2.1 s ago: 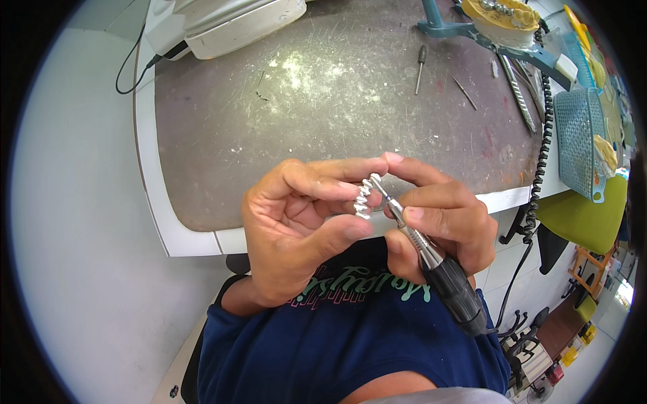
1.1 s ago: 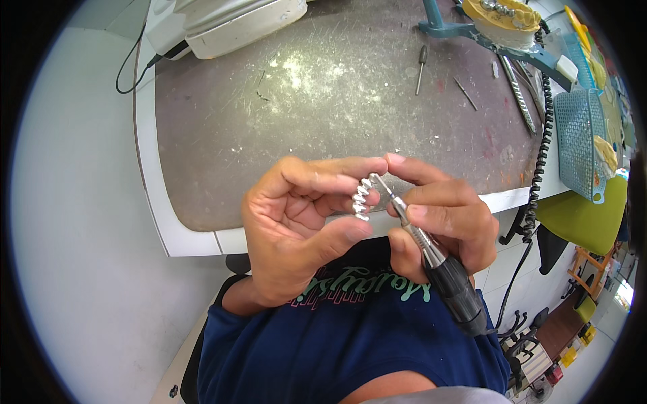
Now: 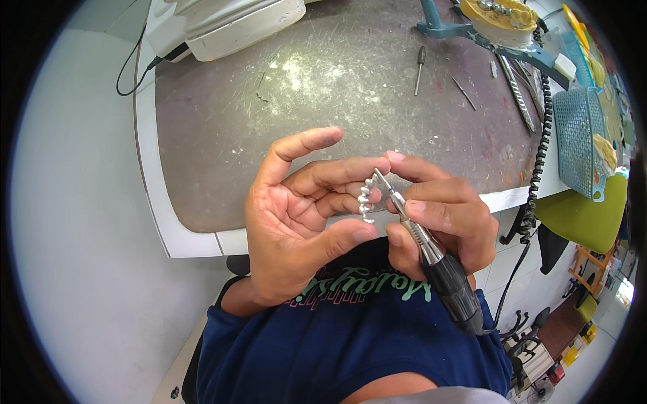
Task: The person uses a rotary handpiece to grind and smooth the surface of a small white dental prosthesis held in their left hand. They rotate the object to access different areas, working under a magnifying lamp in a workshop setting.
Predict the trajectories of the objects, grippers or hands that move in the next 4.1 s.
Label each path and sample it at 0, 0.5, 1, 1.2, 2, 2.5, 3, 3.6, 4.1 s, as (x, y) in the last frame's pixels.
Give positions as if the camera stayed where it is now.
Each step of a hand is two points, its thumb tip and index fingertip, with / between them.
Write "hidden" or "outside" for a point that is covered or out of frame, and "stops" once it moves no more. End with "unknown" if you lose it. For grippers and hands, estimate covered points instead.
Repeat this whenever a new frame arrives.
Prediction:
left hand: (380, 231)/(325, 124) (366, 226)/(335, 173) (368, 228)/(329, 152) (365, 234)/(329, 135) (376, 232)/(322, 122) (371, 232)/(320, 123) (362, 236)/(327, 131) (345, 231)/(339, 189) (350, 227)/(341, 184)
right hand: (378, 229)/(412, 206) (377, 233)/(412, 210) (374, 239)/(402, 213) (371, 239)/(399, 210) (372, 238)/(404, 213) (373, 236)/(402, 212) (379, 240)/(408, 214) stops

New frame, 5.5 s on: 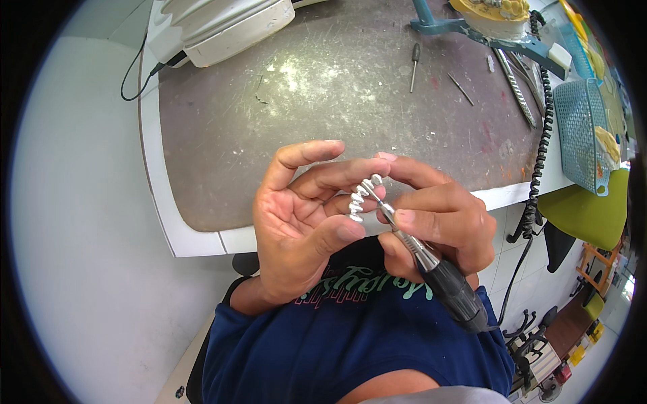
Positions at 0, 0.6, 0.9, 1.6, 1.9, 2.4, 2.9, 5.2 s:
black and silver rotary handpiece: (437, 272) (441, 270) (444, 275) (449, 276) (441, 267) (446, 262) (440, 271) (440, 272)
left hand: (362, 228)/(330, 131) (360, 233)/(327, 131) (355, 240)/(324, 134) (355, 236)/(322, 130) (355, 235)/(325, 127) (353, 228)/(324, 123) (349, 237)/(324, 134) (351, 239)/(330, 190)
right hand: (372, 232)/(402, 211) (373, 235)/(406, 214) (376, 244)/(410, 221) (383, 248)/(418, 221) (378, 238)/(405, 213) (380, 238)/(408, 214) (375, 242)/(402, 222) (376, 251)/(402, 226)

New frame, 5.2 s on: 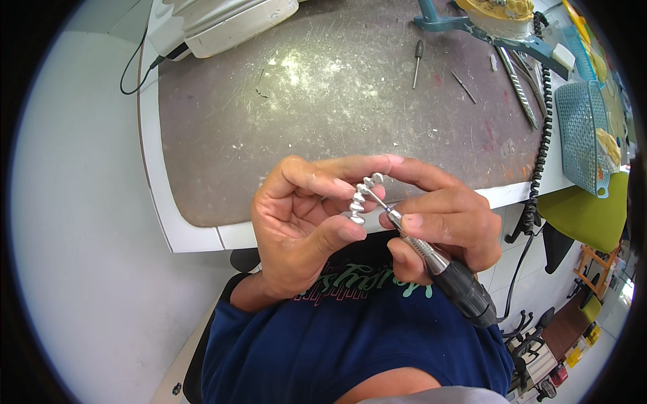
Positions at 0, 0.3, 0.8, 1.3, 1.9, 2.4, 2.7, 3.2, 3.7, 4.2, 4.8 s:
left hand: (355, 235)/(334, 185) (362, 235)/(331, 155) (362, 231)/(329, 135) (358, 231)/(329, 130) (358, 230)/(327, 129) (362, 230)/(325, 131) (364, 231)/(323, 132) (363, 231)/(322, 131) (368, 245)/(320, 127) stops

